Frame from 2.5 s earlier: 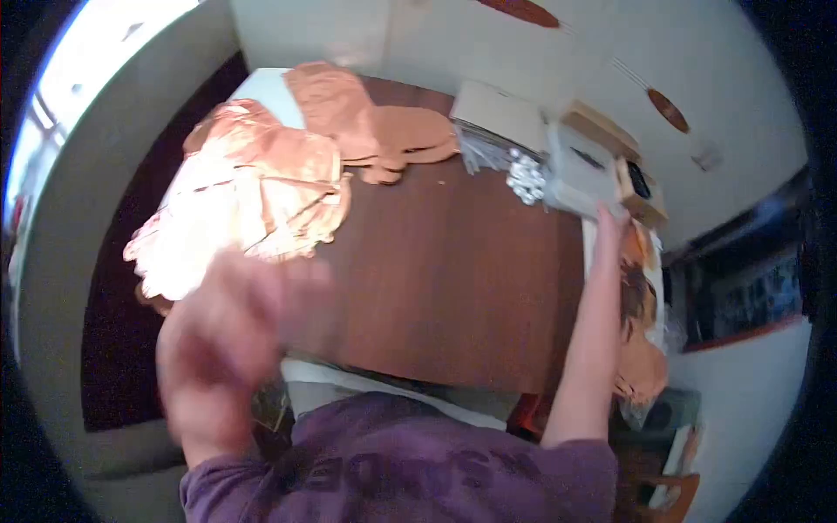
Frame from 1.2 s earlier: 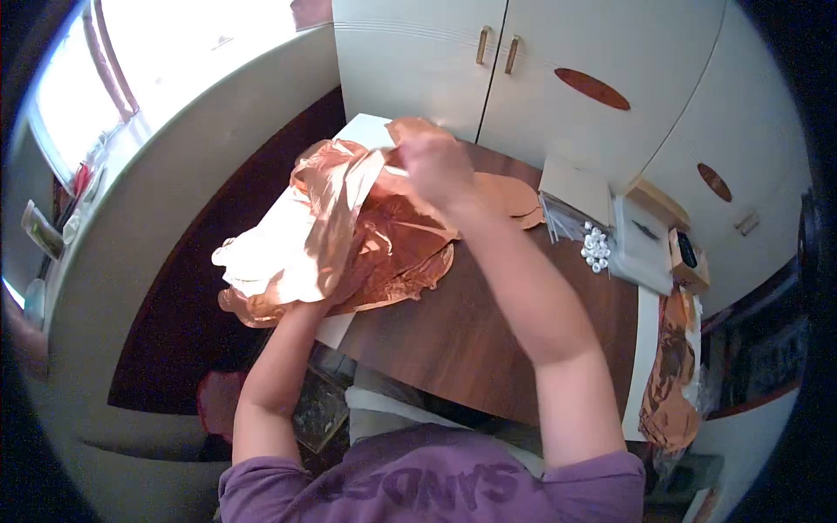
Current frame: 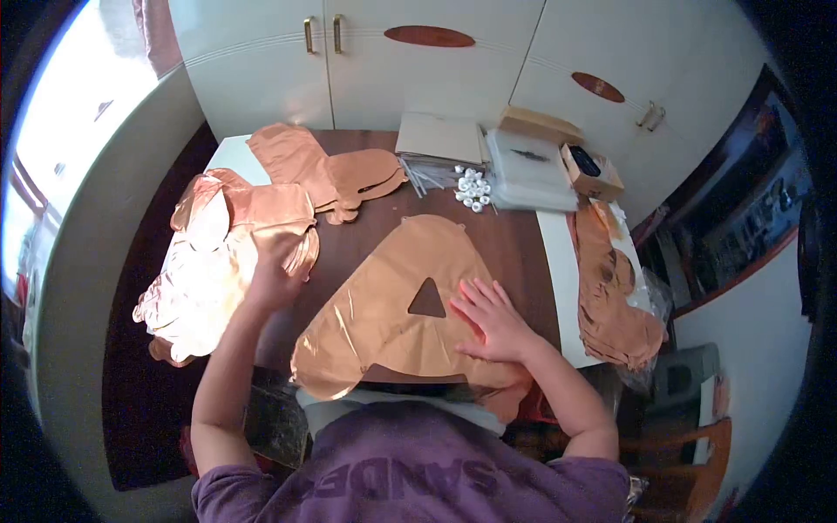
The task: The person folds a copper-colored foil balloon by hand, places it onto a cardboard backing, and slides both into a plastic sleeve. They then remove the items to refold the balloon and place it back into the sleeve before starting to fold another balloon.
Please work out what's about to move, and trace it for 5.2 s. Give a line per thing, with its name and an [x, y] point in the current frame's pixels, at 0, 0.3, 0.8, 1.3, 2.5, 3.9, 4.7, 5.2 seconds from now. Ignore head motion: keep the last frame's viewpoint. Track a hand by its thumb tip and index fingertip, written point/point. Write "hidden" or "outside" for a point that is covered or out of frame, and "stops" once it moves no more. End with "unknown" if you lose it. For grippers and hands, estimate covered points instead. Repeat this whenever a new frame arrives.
copper foil letter A balloon: [408, 314] [408, 312] [381, 317] stops
copper foil letter F balloon: [607, 290] [607, 290] [604, 291] [606, 287] [741, 339] [427, 275] stops
left hand: [307, 264]/[300, 238] [360, 301]/[359, 261] [438, 277]/[445, 248] [564, 266]/[569, 254] [596, 242]/[584, 197] [353, 212]/[349, 205] [342, 176]/[338, 183] [334, 178]/[331, 175]
right hand: [457, 349]/[453, 298] [468, 315]/[466, 278] [588, 244]/[594, 250] [589, 245]/[593, 252] [764, 362]/[763, 353] [441, 249]/[433, 227] [366, 197]/[362, 191] [355, 190]/[358, 190]

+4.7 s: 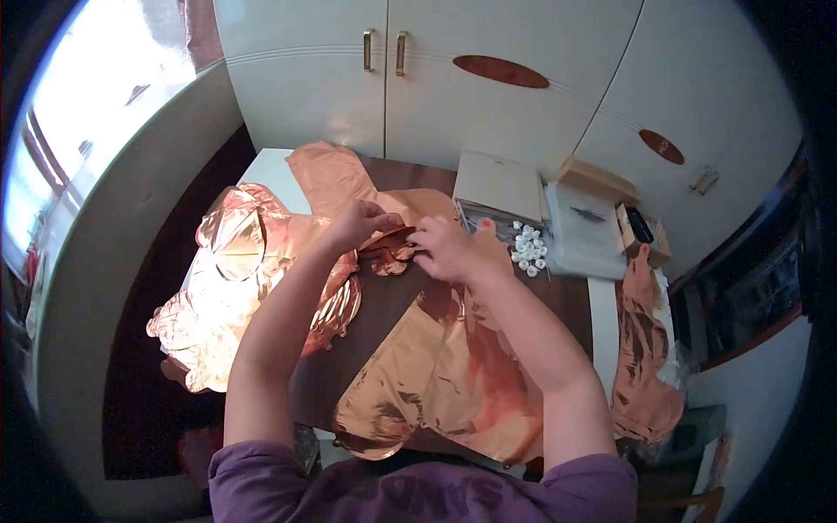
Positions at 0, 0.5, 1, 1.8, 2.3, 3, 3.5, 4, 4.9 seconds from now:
copper foil letter L balloon: [366, 203] [363, 202] [362, 198] [298, 54] [482, 348] [480, 401] [473, 411] [476, 415] [480, 412]
left hand: [394, 221]/[387, 225] [385, 223]/[381, 216] [389, 222]/[386, 218] [307, 52]/[310, 31] [456, 395]/[464, 371] [417, 404]/[423, 385] [440, 407]/[454, 381] [438, 427]/[449, 400] [450, 422]/[464, 393]
right hand: [419, 251]/[416, 244] [406, 239]/[409, 238] [396, 222]/[397, 211] [406, 219]/[442, 186] [536, 384]/[533, 373] [519, 440]/[521, 425] [510, 486]/[519, 477] [513, 458]/[514, 449] [527, 456]/[530, 442]

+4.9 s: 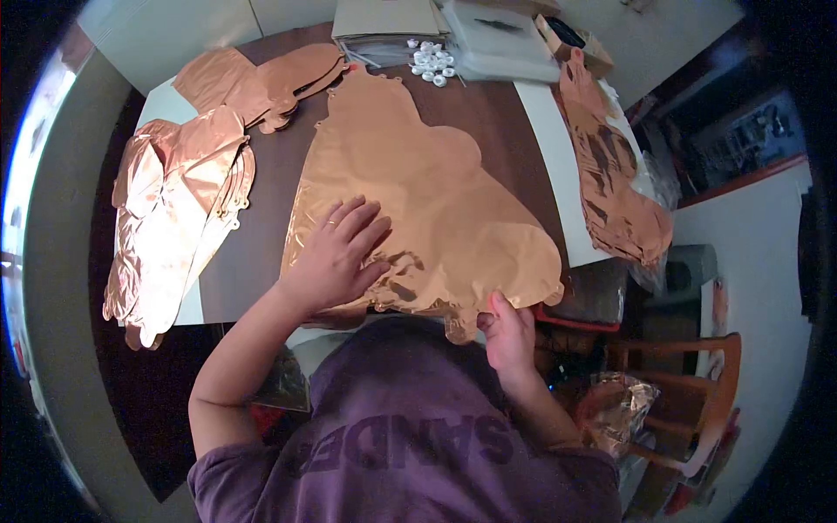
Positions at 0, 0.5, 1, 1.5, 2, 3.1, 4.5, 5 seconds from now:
copper foil letter L balloon: [405, 235] [415, 233] [420, 237] [430, 241] [435, 245] [425, 250] [424, 255] [420, 240]
left hand: [384, 265]/[386, 221] [402, 267]/[414, 223] [397, 274]/[409, 230] [423, 255]/[440, 224] [422, 258]/[445, 223] [417, 273]/[439, 217] [426, 255]/[450, 225] [426, 249]/[443, 214]
right hand: [497, 291]/[496, 273] [491, 290]/[488, 276] [485, 296]/[487, 280] [496, 288]/[494, 275] [489, 283]/[494, 285] [456, 274]/[454, 228] [477, 306]/[469, 284] [458, 146]/[478, 125]

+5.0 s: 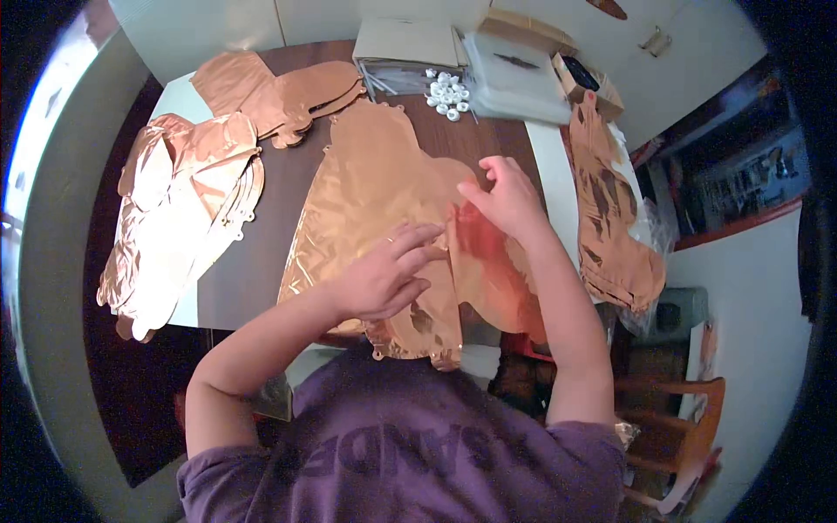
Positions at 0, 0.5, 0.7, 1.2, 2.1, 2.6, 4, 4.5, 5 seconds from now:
copper foil letter A balloon: [319, 242] [319, 242] [319, 242] [319, 242] [332, 258] [342, 248] [461, 242] [397, 251] [394, 250]
copper foil letter F balloon: [449, 183] [444, 182] [441, 187] [417, 194] [398, 200] [400, 199] [414, 178] [400, 140] [397, 136]
copper foil letter L balloon: [418, 275] [408, 253] [411, 252] [409, 253] [398, 261] [399, 260] [410, 270] hidden hidden
left hand: [422, 284]/[443, 253] [389, 268]/[387, 228] [389, 267]/[388, 227] [389, 267]/[388, 223] [335, 234]/[338, 193] [333, 233]/[335, 196] [404, 267]/[409, 203] [382, 247]/[402, 197] [384, 247]/[409, 198]
right hand: [464, 185]/[485, 164] [462, 181]/[481, 180] [456, 189]/[472, 187] [430, 205]/[425, 173] [431, 218]/[431, 177] [430, 212]/[432, 171] [519, 313]/[538, 328] [443, 274]/[443, 269] [417, 219]/[434, 176]

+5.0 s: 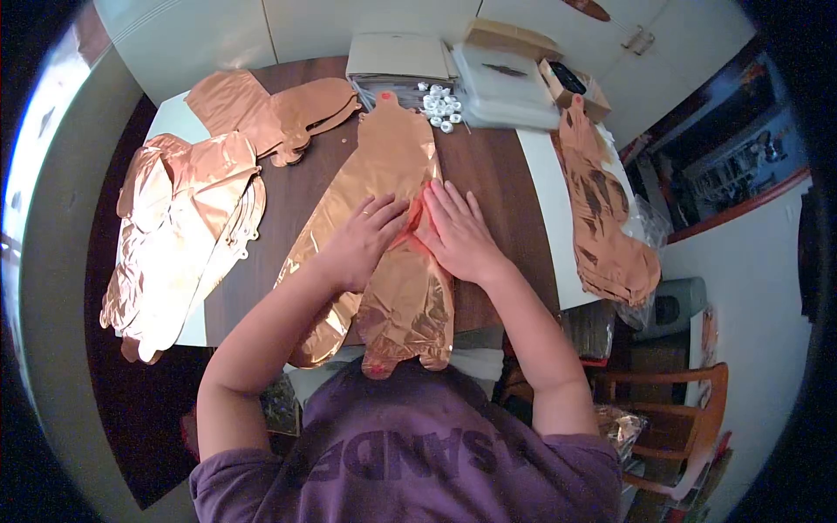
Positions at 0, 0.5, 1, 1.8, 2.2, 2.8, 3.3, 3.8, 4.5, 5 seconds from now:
copper foil letter A balloon: [399, 261] [392, 263] [392, 267] [396, 263] [389, 277] [397, 250] [394, 253] [400, 244] [367, 254] [392, 248]
copper foil letter F balloon: [395, 150] [392, 151] [395, 153] [394, 149] [393, 143] [394, 128] [393, 125] [388, 124] [387, 143] [383, 148]
left hand: [388, 259]/[410, 210] [381, 254]/[382, 204] [382, 260]/[385, 207] [378, 261]/[383, 208] [425, 234]/[437, 196] [436, 178]/[427, 167] [441, 182]/[424, 164] [440, 170]/[428, 159] [284, 365]/[283, 367] [404, 362]/[405, 338]
right hand: [418, 230]/[432, 188] [420, 235]/[432, 186] [406, 262]/[418, 208] [409, 266]/[427, 210] [403, 268]/[424, 212] [405, 268]/[425, 212] [404, 267]/[425, 211] [413, 311]/[426, 253] [422, 257]/[432, 206] [430, 253]/[427, 210]

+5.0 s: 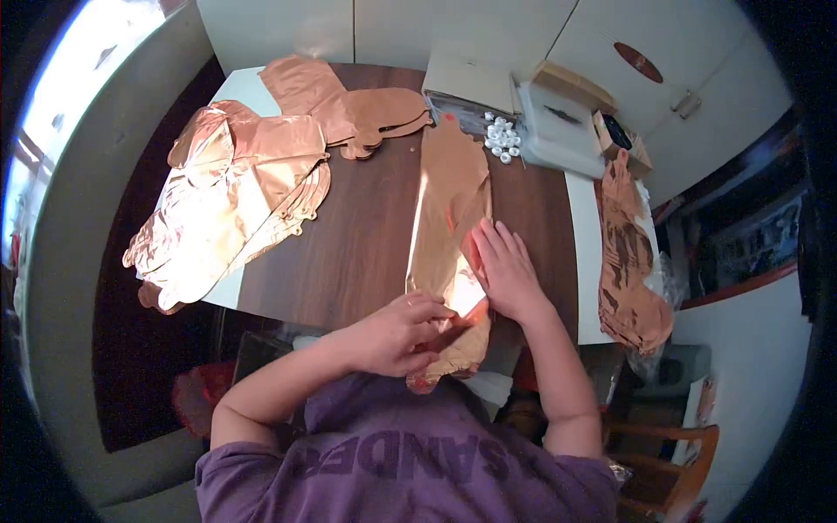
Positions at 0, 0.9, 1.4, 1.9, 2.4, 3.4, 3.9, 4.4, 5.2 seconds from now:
copper foil letter A balloon: [445, 255] [454, 250] [455, 256] [457, 248] [462, 247] [459, 222] [462, 227] [451, 295] [454, 316]
cardboard backing card printed FALL: [471, 84] [471, 84] [471, 84] [471, 84] [471, 84] [466, 74] [491, 61] [489, 227] [460, 246]
left hand: [435, 360]/[441, 339] [431, 290]/[430, 234] [424, 247]/[432, 202] [427, 174]/[423, 129] [448, 282]/[434, 222] [456, 293]/[453, 235] [456, 294]/[456, 233] [409, 269]/[418, 232] [415, 275]/[434, 244]
right hand: [473, 268]/[479, 228] [441, 312]/[446, 292] [406, 338]/[414, 299] [399, 350]/[413, 299] [495, 126]/[499, 116] [477, 101]/[480, 101] [495, 62]/[492, 50] [515, 263]/[506, 260] [489, 340]/[481, 318]

